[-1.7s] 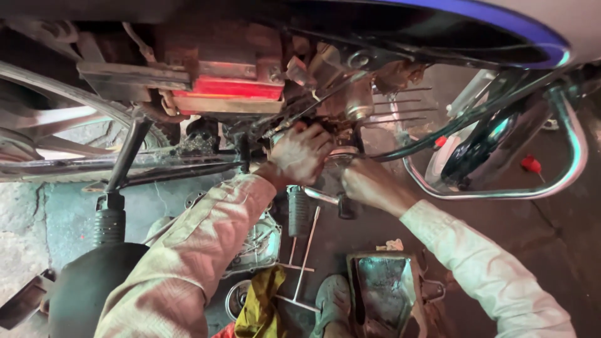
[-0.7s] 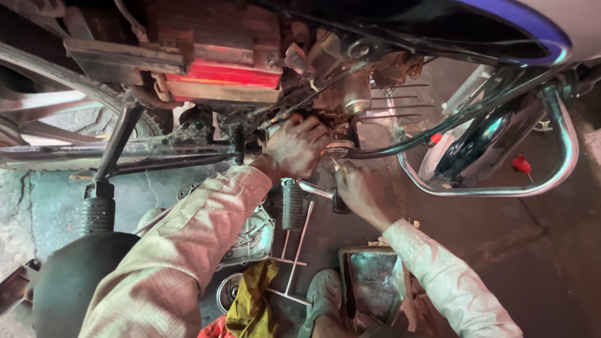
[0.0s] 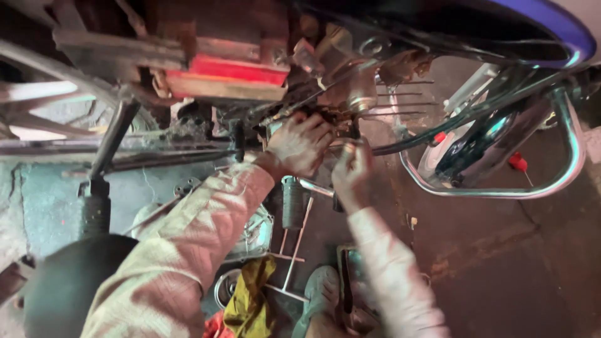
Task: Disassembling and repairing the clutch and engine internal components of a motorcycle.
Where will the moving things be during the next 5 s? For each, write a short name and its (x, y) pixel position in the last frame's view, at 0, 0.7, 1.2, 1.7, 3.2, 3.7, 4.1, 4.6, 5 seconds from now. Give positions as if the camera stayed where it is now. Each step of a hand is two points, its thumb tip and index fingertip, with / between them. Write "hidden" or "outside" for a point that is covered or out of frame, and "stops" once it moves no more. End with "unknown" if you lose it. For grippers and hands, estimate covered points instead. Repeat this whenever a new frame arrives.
thin screwdriver with dark handle: (349, 150) (360, 155) (346, 160) (333, 166) (332, 167) hidden hidden hidden hidden
left hand: (320, 156)/(329, 138) (322, 158)/(333, 139) (328, 157)/(332, 141) (329, 157)/(331, 142) (327, 160)/(333, 142) (338, 154)/(344, 128) (342, 158)/(349, 134) (325, 165)/(327, 141) (317, 167)/(325, 143)
right hand: (347, 144)/(344, 145) (376, 154)/(356, 162) (351, 148)/(347, 159) (330, 161)/(325, 158) (338, 159)/(331, 153) (209, 128)/(198, 123) (276, 158)/(266, 154) (233, 131)/(224, 124) (331, 165)/(327, 156)

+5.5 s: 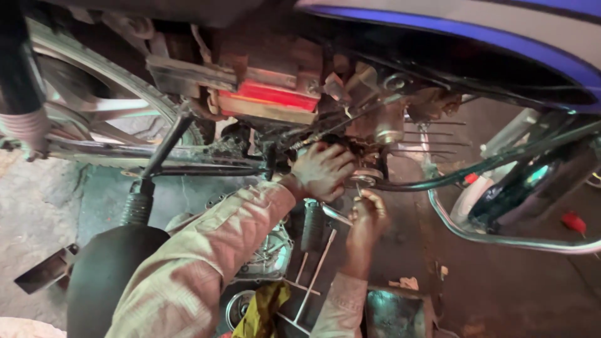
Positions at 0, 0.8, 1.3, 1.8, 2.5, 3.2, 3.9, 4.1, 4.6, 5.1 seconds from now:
right hand: (358, 200)/(364, 192) (368, 201)/(371, 197) (365, 197)/(367, 199) (358, 207)/(352, 203) (353, 203)/(346, 206) (352, 201)/(345, 202) (347, 195)/(340, 202) (359, 194)/(350, 210) (365, 192)/(363, 197) (364, 193)/(362, 193)

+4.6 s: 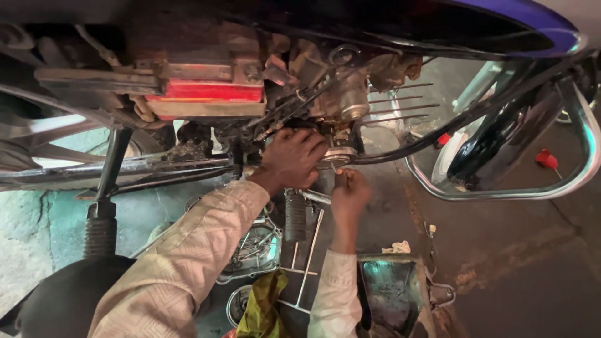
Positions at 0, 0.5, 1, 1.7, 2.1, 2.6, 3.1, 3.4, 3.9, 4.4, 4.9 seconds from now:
thin screwdriver with dark handle: (335, 171) (335, 170) (337, 169) (328, 172) (322, 208) (298, 252) (296, 272) stops
left hand: (313, 172)/(323, 146) (313, 171)/(324, 145) (312, 170)/(322, 145) (316, 171)/(324, 143) (313, 172)/(324, 145) (325, 164)/(323, 147) (329, 166)/(327, 148) (327, 165)/(325, 149) (324, 168)/(326, 147) (324, 166)/(326, 146) (322, 162)/(331, 139)
right hand: (341, 170)/(340, 175) (340, 172)/(338, 172) (340, 169)/(339, 169) (326, 168)/(315, 169) (321, 207)/(321, 215) (299, 254)/(297, 254) (367, 177)/(372, 158) (347, 161)/(351, 149) (338, 168)/(343, 156) (356, 158)/(357, 146) (384, 184)/(383, 182)

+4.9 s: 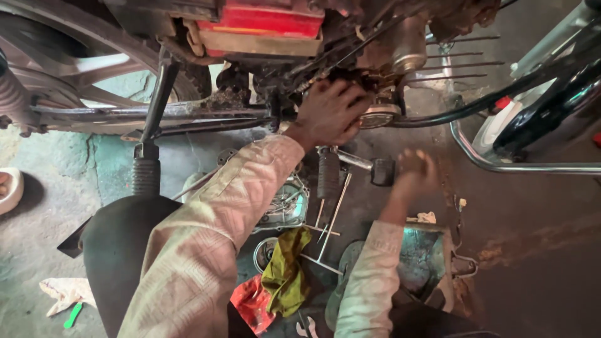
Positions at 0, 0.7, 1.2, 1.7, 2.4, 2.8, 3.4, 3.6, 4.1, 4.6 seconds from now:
small flat steel tool: hidden hidden hidden hidden (371, 144) (368, 139) (363, 136) (363, 136) (364, 133) (359, 133)
right hand: (419, 155)/(418, 153) (284, 185)/(287, 189) (265, 180)/(270, 174) (267, 209)/(265, 192) (372, 154)/(373, 146) (366, 148)/(366, 141) (366, 129)/(353, 129) (364, 128)/(352, 128) (365, 126)/(347, 129) (361, 126)/(345, 131)

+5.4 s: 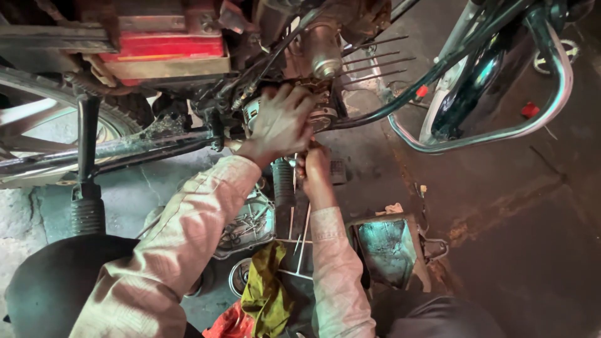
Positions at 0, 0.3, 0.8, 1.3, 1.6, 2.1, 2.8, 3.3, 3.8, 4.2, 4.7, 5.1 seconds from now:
small flat steel tool: (302, 158) (311, 142) (311, 140) (311, 138) (309, 137) (309, 141) (308, 147) (306, 152) (301, 156) (299, 155) (308, 151) (303, 152)
left hand: (309, 126)/(314, 102) (318, 126)/(317, 113) (324, 124)/(322, 111) (311, 128)/(307, 114) (315, 121)/(311, 105) (314, 118)/(315, 101) (312, 118)/(307, 112) (313, 123)/(306, 115) stops
right hand: (308, 141)/(303, 148) (311, 138)/(305, 144) (310, 135)/(298, 141) (311, 133)/(299, 138) (310, 138)/(303, 154) (308, 139)/(302, 151) (307, 137)/(301, 149) (309, 133)/(307, 149) (318, 129)/(308, 138) (310, 131)/(304, 136) stops

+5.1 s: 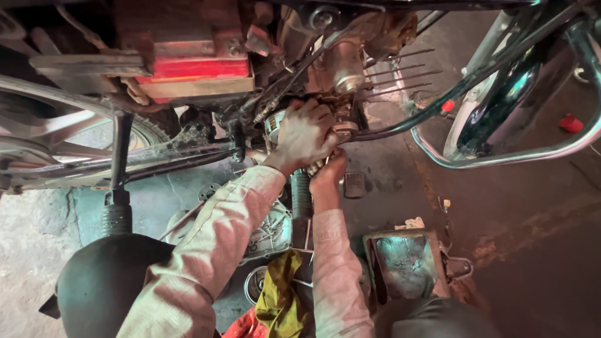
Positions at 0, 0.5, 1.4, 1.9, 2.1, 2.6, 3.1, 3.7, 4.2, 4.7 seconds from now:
small flat steel tool: (323, 161) (319, 158) (327, 155) (330, 148) (329, 147) (326, 148) (353, 159) (328, 237) hidden hidden
yellow rag: (281, 295) (281, 295) (281, 295) (281, 295) (281, 295) (281, 295) (281, 295) (281, 295) (299, 274) (310, 248)
left hand: (333, 136)/(328, 128) (332, 137)/(326, 129) (343, 131)/(343, 119) (337, 135)/(332, 127) (337, 134)/(333, 125) (338, 134)/(332, 127) (343, 135)/(351, 120) (348, 128)/(346, 115) (347, 130)/(352, 108) (322, 241)/(312, 239)
right hand: (334, 144)/(328, 153) (335, 144)/(324, 140) (330, 146)/(324, 152) (338, 138)/(326, 138) (337, 141)/(327, 143) (330, 146)/(326, 148) (354, 163)/(354, 169) (327, 236)/(333, 239) (305, 246)/(306, 248) (338, 223)/(314, 228)

